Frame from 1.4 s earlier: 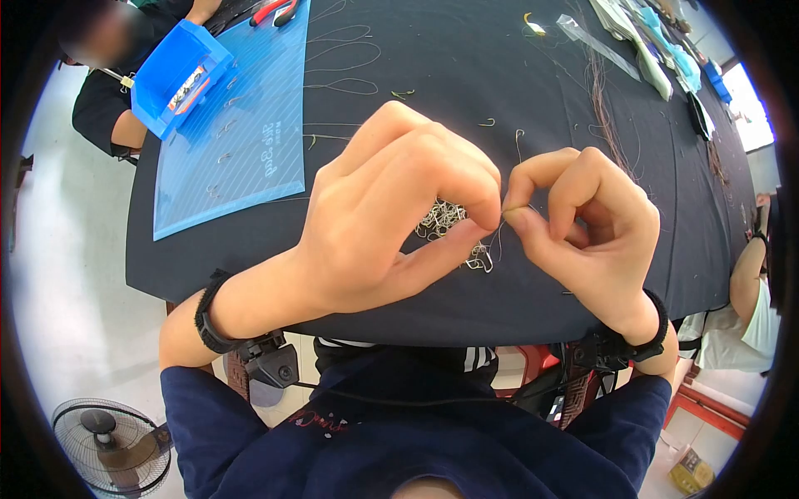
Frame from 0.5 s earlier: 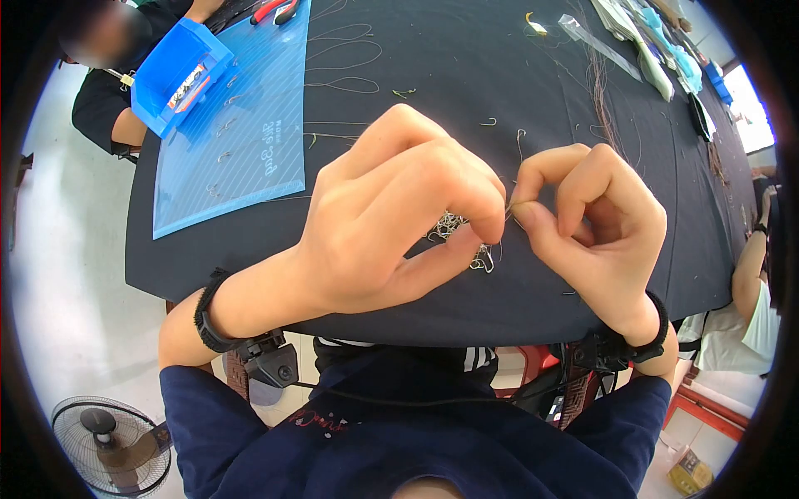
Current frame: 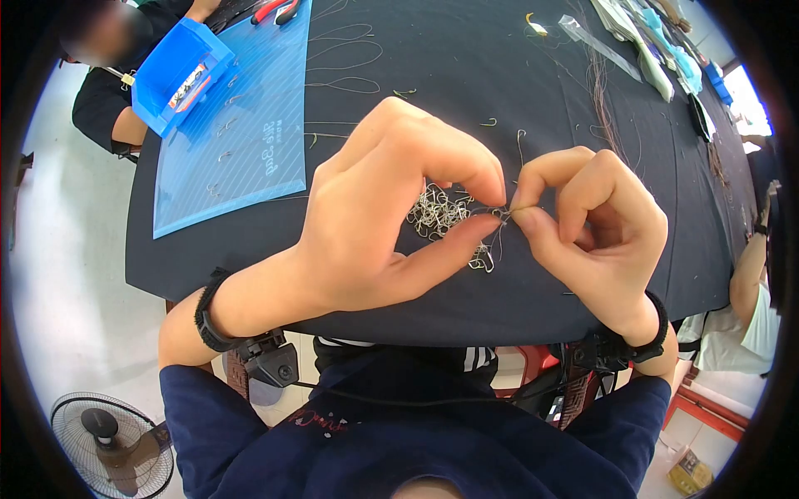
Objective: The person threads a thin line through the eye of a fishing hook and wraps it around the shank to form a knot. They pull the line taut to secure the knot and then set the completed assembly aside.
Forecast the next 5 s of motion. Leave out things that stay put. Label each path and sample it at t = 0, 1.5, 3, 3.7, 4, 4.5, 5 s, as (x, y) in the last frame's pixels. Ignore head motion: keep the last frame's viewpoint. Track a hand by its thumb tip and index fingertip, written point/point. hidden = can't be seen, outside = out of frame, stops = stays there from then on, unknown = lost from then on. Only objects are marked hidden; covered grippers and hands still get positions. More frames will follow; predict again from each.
left hand: (459, 207)/(478, 181) (457, 210)/(455, 212) (465, 212)/(459, 214) (468, 217)/(460, 219) (470, 214)/(456, 215) (468, 208)/(446, 213) (467, 209)/(446, 210)
right hand: (532, 220)/(568, 227) (528, 222)/(567, 234) (523, 228)/(558, 247) (527, 225)/(565, 250) (525, 226)/(564, 250) (522, 224)/(560, 243) (528, 220)/(563, 230)

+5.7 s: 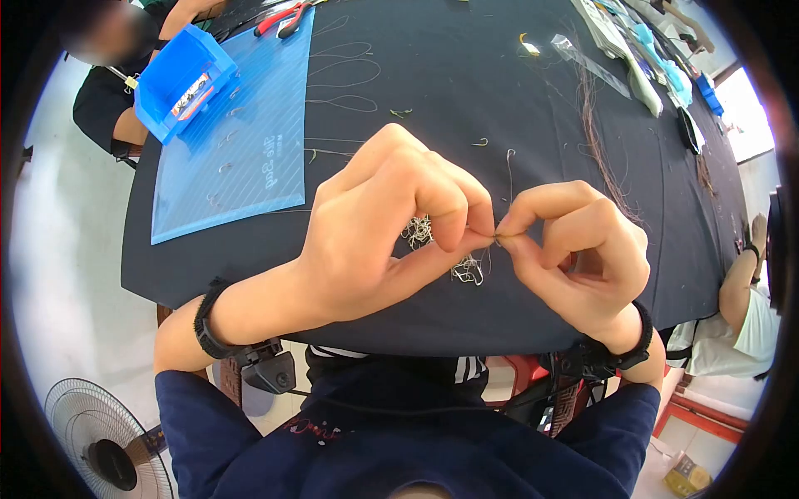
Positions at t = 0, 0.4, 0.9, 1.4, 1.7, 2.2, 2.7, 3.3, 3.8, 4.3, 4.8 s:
left hand: (464, 228)/(443, 230) (456, 226)/(446, 228) (462, 231)/(457, 213) (461, 230)/(457, 213) (458, 230)/(449, 212) (456, 229)/(453, 204) (454, 227)/(458, 210) (457, 232)/(454, 211) (457, 231)/(461, 212) stops
right hand: (518, 238)/(548, 252) (525, 232)/(553, 250) (517, 236)/(547, 255) (523, 235)/(555, 264) (521, 228)/(533, 219) (511, 232)/(509, 219) stops

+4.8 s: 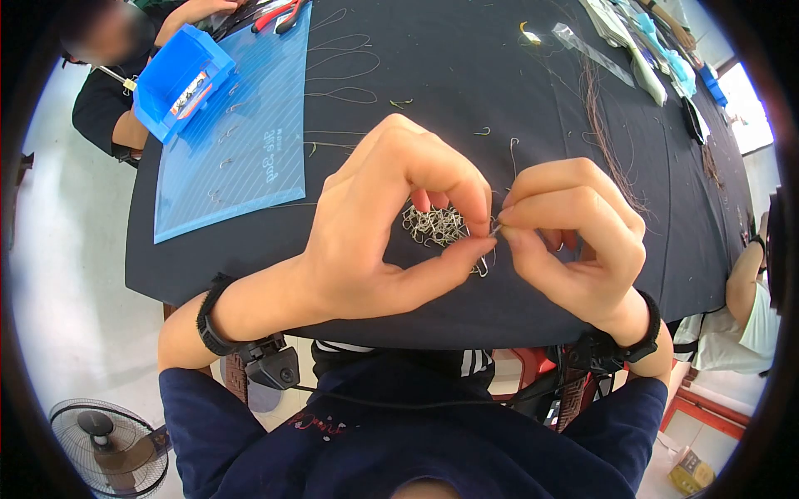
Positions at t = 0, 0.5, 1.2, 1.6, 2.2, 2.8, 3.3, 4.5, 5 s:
small fishing hook with thin line: (497, 228) (499, 223) (497, 228) (499, 222) (509, 207) (495, 221) (495, 218) (514, 202) (513, 214)
left hand: (463, 231)/(467, 196) (462, 224)/(466, 182) (461, 228)/(468, 188) (459, 222)/(468, 188) (472, 261)/(492, 239) (460, 220)/(469, 184) (460, 215)/(464, 170) (479, 195)/(481, 171) (494, 213)/(486, 203)
right hand: (519, 222)/(516, 214) (519, 219)/(515, 212) (520, 219)/(515, 211) (521, 215)/(518, 209) (529, 208)/(527, 197) (514, 219)/(514, 213) (517, 217)/(517, 210) (527, 200)/(530, 183) (523, 212)/(523, 197)

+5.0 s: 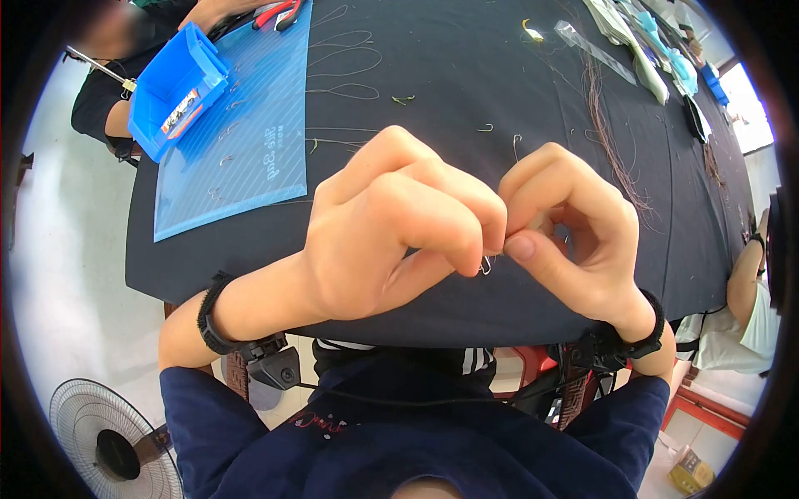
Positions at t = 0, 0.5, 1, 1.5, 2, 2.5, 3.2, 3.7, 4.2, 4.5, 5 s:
left hand: (485, 243)/(471, 251) (487, 251)/(467, 258) (483, 245)/(469, 262) (480, 245)/(463, 269) (477, 244)/(468, 257) (475, 235)/(486, 232) (469, 230)/(480, 239) (464, 233)/(477, 241) (465, 232)/(478, 239) (476, 233)/(485, 220) (475, 232)/(484, 225)
right hand: (514, 242)/(515, 226) (512, 252)/(513, 236) (521, 244)/(523, 228) (514, 254)/(517, 238) (522, 241)/(527, 228) (517, 248)/(520, 232) (513, 251)/(519, 229) (530, 231)/(532, 212) (519, 238)/(521, 223) (521, 237)/(522, 226) (516, 240)/(518, 229)

